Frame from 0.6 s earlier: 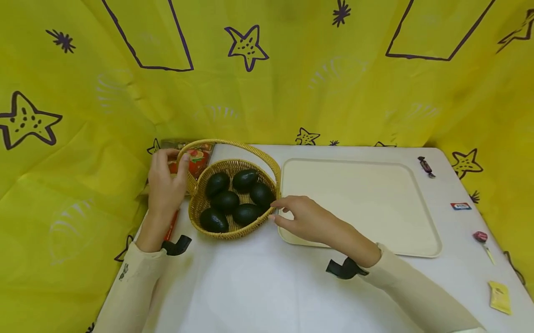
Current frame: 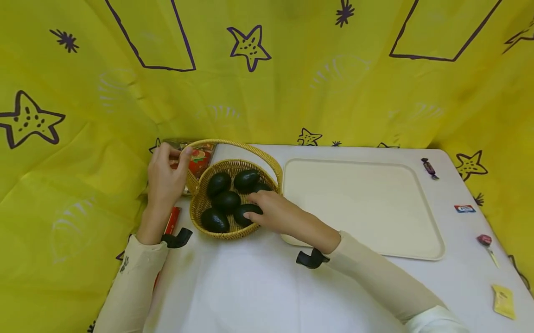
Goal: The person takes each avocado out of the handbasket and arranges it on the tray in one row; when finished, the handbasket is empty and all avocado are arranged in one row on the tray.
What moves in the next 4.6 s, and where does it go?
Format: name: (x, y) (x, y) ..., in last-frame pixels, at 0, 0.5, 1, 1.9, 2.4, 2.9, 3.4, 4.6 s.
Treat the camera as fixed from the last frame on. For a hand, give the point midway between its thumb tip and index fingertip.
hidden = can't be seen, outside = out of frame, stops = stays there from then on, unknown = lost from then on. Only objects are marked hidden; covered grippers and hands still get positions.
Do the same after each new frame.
dark green avocado: (247, 215) (247, 215) (243, 218) (243, 220) (239, 213) (238, 214) (239, 213) (241, 202)

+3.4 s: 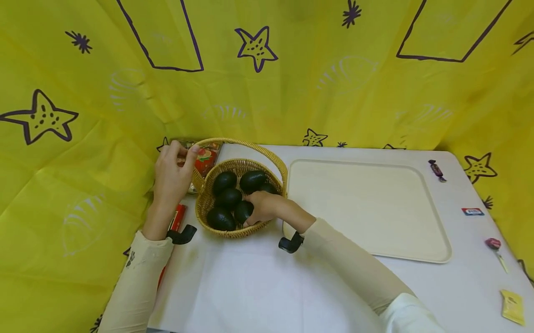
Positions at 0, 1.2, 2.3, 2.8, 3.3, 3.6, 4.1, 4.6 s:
dark green avocado: (244, 212) (246, 200) (311, 200) (309, 185) (297, 187) (296, 188) stops
right hand: (247, 212) (250, 201) (319, 201) (317, 184) (302, 188) (300, 191) (301, 193) (307, 189)

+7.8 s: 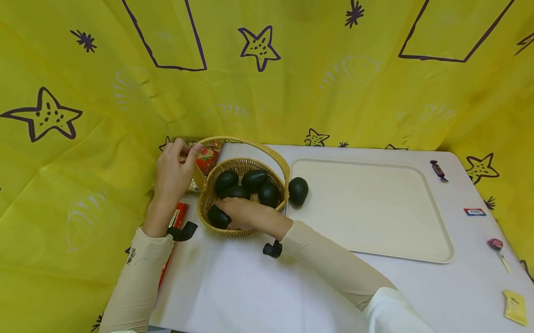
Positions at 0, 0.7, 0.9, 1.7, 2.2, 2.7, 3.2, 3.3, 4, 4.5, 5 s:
dark green avocado: (219, 216) (229, 210) (234, 205) (276, 213) (316, 198) (326, 189) (321, 189) stops
right hand: (224, 216) (234, 209) (240, 207) (287, 212) (326, 198) (335, 189) (330, 190) (328, 190) (328, 191) (326, 191) (271, 210)

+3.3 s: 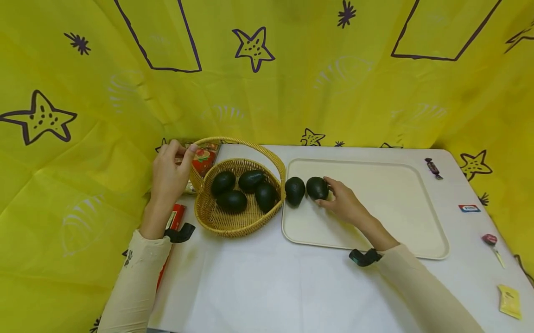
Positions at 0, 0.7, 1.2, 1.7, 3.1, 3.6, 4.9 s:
right hand: (325, 189) (324, 190) (322, 190) (267, 210) (234, 197) (230, 199) (236, 200)

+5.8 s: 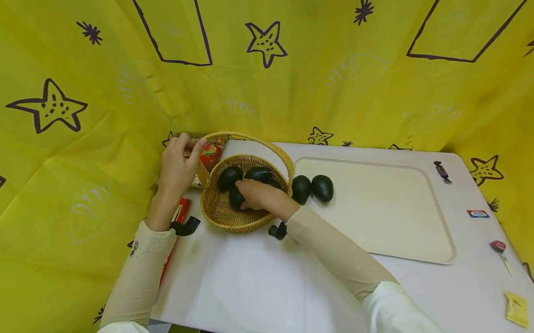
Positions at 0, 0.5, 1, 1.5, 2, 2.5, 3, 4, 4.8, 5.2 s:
dark green avocado: (236, 197) (236, 197) (240, 192) (263, 200) (314, 207) (353, 192) (348, 190) stops
right hand: (241, 196) (241, 196) (244, 192) (271, 201) (325, 210) (362, 194) (355, 192) (352, 193) (330, 195) (296, 205)

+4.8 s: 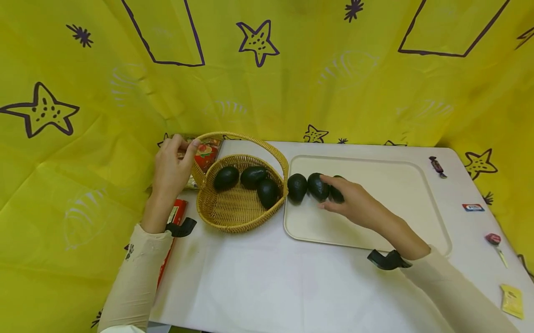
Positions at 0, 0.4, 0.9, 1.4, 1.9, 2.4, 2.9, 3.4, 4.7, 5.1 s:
dark green avocado: (269, 193) (269, 193) (269, 193) (262, 196) (257, 199) (251, 202) (244, 200) (241, 201) stops
right hand: (325, 192) (291, 204) (255, 199) (256, 196) (266, 186) (265, 189) (256, 201) (245, 198) (243, 194) (246, 199)

